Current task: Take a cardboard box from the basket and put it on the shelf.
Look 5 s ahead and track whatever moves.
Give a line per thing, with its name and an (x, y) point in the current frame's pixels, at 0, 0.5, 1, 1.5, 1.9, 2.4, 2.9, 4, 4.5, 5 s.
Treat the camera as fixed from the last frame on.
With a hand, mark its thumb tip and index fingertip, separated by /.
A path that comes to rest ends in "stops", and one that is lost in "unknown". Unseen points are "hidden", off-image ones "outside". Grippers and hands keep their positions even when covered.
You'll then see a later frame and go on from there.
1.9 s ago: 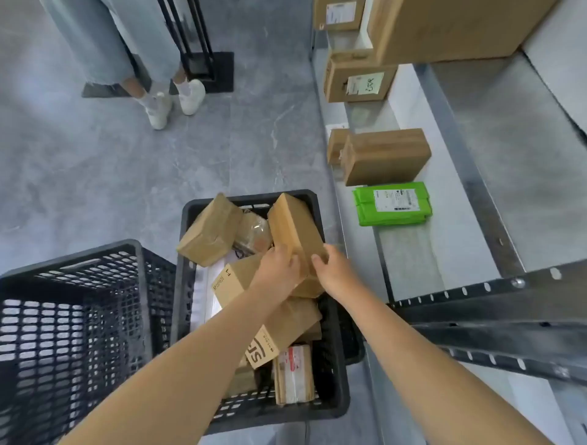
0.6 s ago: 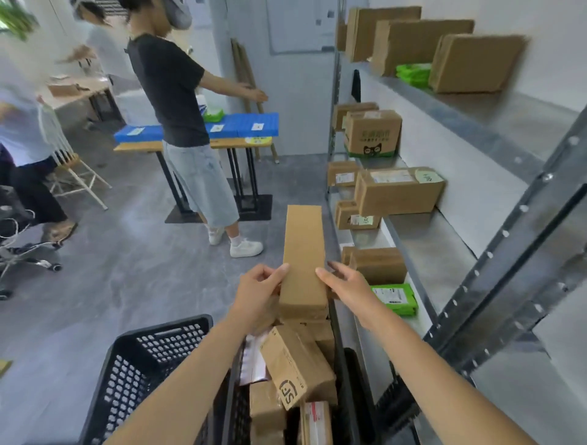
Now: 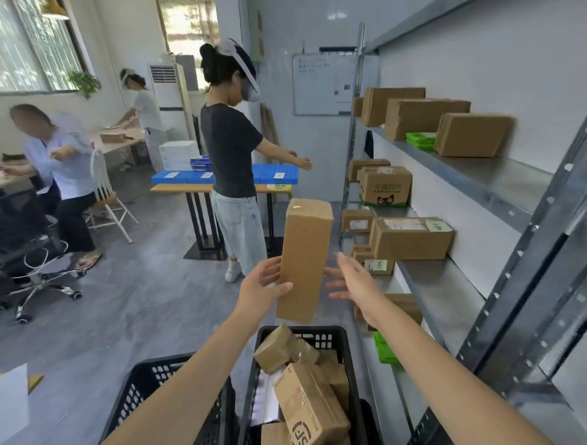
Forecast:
tall narrow cardboard box: (304, 261) (299, 280) (304, 252) (309, 232) (302, 235) (290, 275) outside hidden hidden hidden
left hand: (291, 285)/(284, 259) (264, 279)/(280, 258) (286, 253)/(290, 248) (290, 245)/(288, 234) (281, 250)/(279, 233) (259, 290)/(268, 264) outside/(353, 405) unknown
right hand: (334, 254)/(329, 255) (316, 266)/(309, 270) (316, 264)/(323, 242) (321, 248)/(331, 224) (312, 257)/(327, 228) (294, 309)/(322, 272) outside unknown

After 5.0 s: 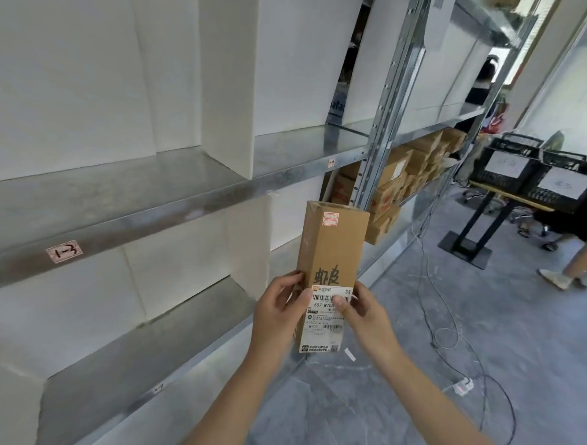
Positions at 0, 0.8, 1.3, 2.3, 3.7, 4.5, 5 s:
tall narrow cardboard box: (328, 277) (312, 240) (293, 237) (271, 245) hidden hidden hidden
left hand: (309, 292)/(304, 279) (307, 252)/(301, 250) (293, 257)/(283, 250) (274, 272)/(274, 257) outside unknown
right hand: (335, 299)/(337, 282) (321, 251)/(315, 239) (301, 259)/(295, 242) (285, 267)/(280, 245) outside unknown

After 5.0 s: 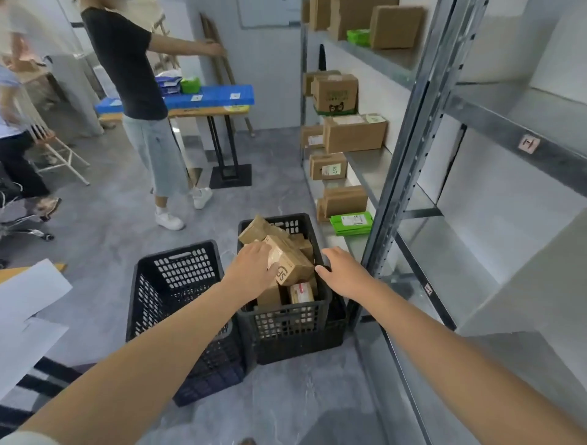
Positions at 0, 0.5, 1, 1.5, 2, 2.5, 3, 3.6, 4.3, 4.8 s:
cardboard box with SF logo: (288, 261) (288, 261) (288, 261) (285, 258) (284, 259) (273, 211) (253, 164) (257, 161) (258, 166) (266, 166)
left hand: (276, 262)/(269, 250) (264, 219)/(262, 215) (272, 230)/(269, 233) (280, 245)/(275, 245) (269, 247)/(269, 246) (256, 197)/(254, 195) (234, 161)/(233, 157) (226, 167)/(231, 162) (229, 152)/(241, 166) (239, 156)/(244, 164)
right hand: (316, 264)/(321, 249) (288, 222)/(296, 217) (294, 222)/(299, 221) (293, 244)/(299, 247) (291, 246)/(298, 249) (283, 201)/(290, 205) (268, 147)/(271, 157) (280, 140)/(278, 155) (282, 152)/(280, 152) (286, 147)/(288, 160)

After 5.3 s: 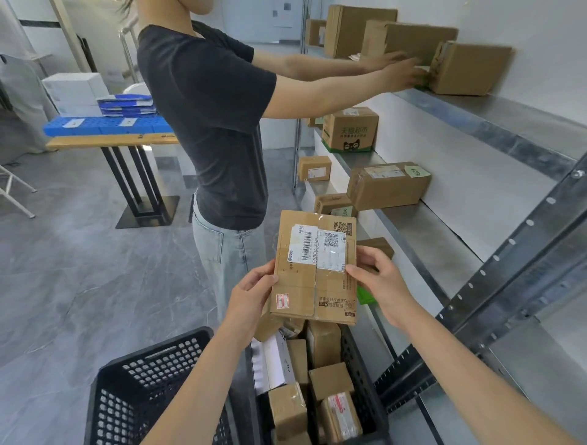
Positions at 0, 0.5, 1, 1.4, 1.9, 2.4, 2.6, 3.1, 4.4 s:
cardboard box with SF logo: (315, 267) (316, 271) (321, 277) (322, 280) (318, 278) (370, 285) (403, 294) outside hidden
left hand: (276, 279)/(279, 268) (276, 277)/(280, 259) (280, 264)/(259, 263) (280, 258)/(269, 266) (283, 278)/(264, 250) (335, 273)/(321, 259) (359, 276)/(349, 259) outside/(502, 402) unknown
right hand: (346, 269)/(352, 249) (352, 244)/(361, 226) (364, 250)/(364, 254) (359, 254)/(353, 254) (360, 263)/(356, 263) (415, 288)/(408, 280) (456, 304)/(448, 295) outside unknown

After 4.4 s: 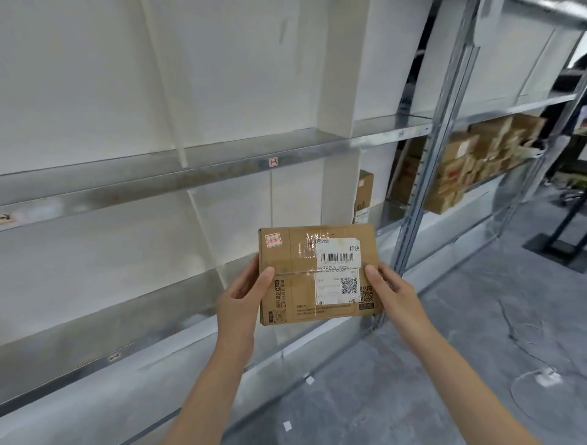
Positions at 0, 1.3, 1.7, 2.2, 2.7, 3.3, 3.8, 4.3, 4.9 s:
cardboard box with SF logo: (319, 273) (324, 208) (322, 218) (316, 222) (316, 223) (320, 225) (320, 225) hidden hidden
left hand: (274, 269)/(265, 253) (306, 216)/(295, 208) (312, 227)/(303, 221) (304, 235)/(296, 230) (306, 245)/(301, 237) (303, 246)/(296, 249) (193, 348)/(176, 348) outside unknown
right hand: (366, 266)/(358, 261) (342, 207)/(336, 201) (338, 217)/(332, 213) (335, 230)/(332, 215) (338, 232)/(335, 226) (343, 252)/(340, 250) (217, 304)/(202, 301) outside outside

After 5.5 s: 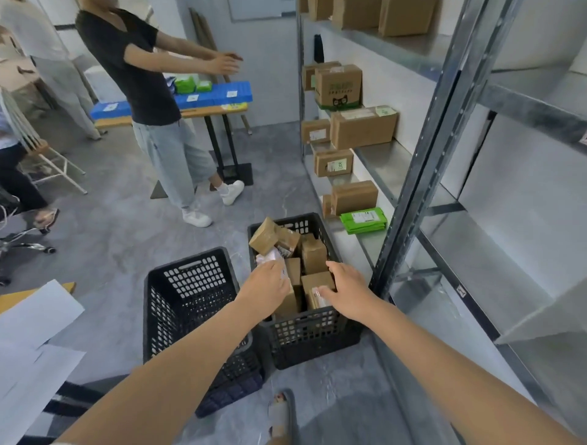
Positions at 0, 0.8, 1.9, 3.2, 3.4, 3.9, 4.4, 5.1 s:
small cardboard box marked 2859: (288, 304) (288, 304) (283, 290) (282, 139) (277, 127) (270, 120) (269, 118) (282, 128)
left hand: (285, 277)/(281, 266) (267, 241)/(266, 239) (273, 290)/(275, 294) (274, 139)/(267, 129) (271, 118)/(266, 107) (259, 118)/(250, 103) (255, 115)/(258, 106) (270, 125)/(273, 115)
right hand: (320, 283)/(327, 258) (288, 238)/(294, 230) (283, 281)/(287, 283) (302, 134)/(300, 128) (299, 125)/(305, 121) (291, 116)/(287, 116) (278, 114)/(288, 114) (296, 126)/(303, 109)

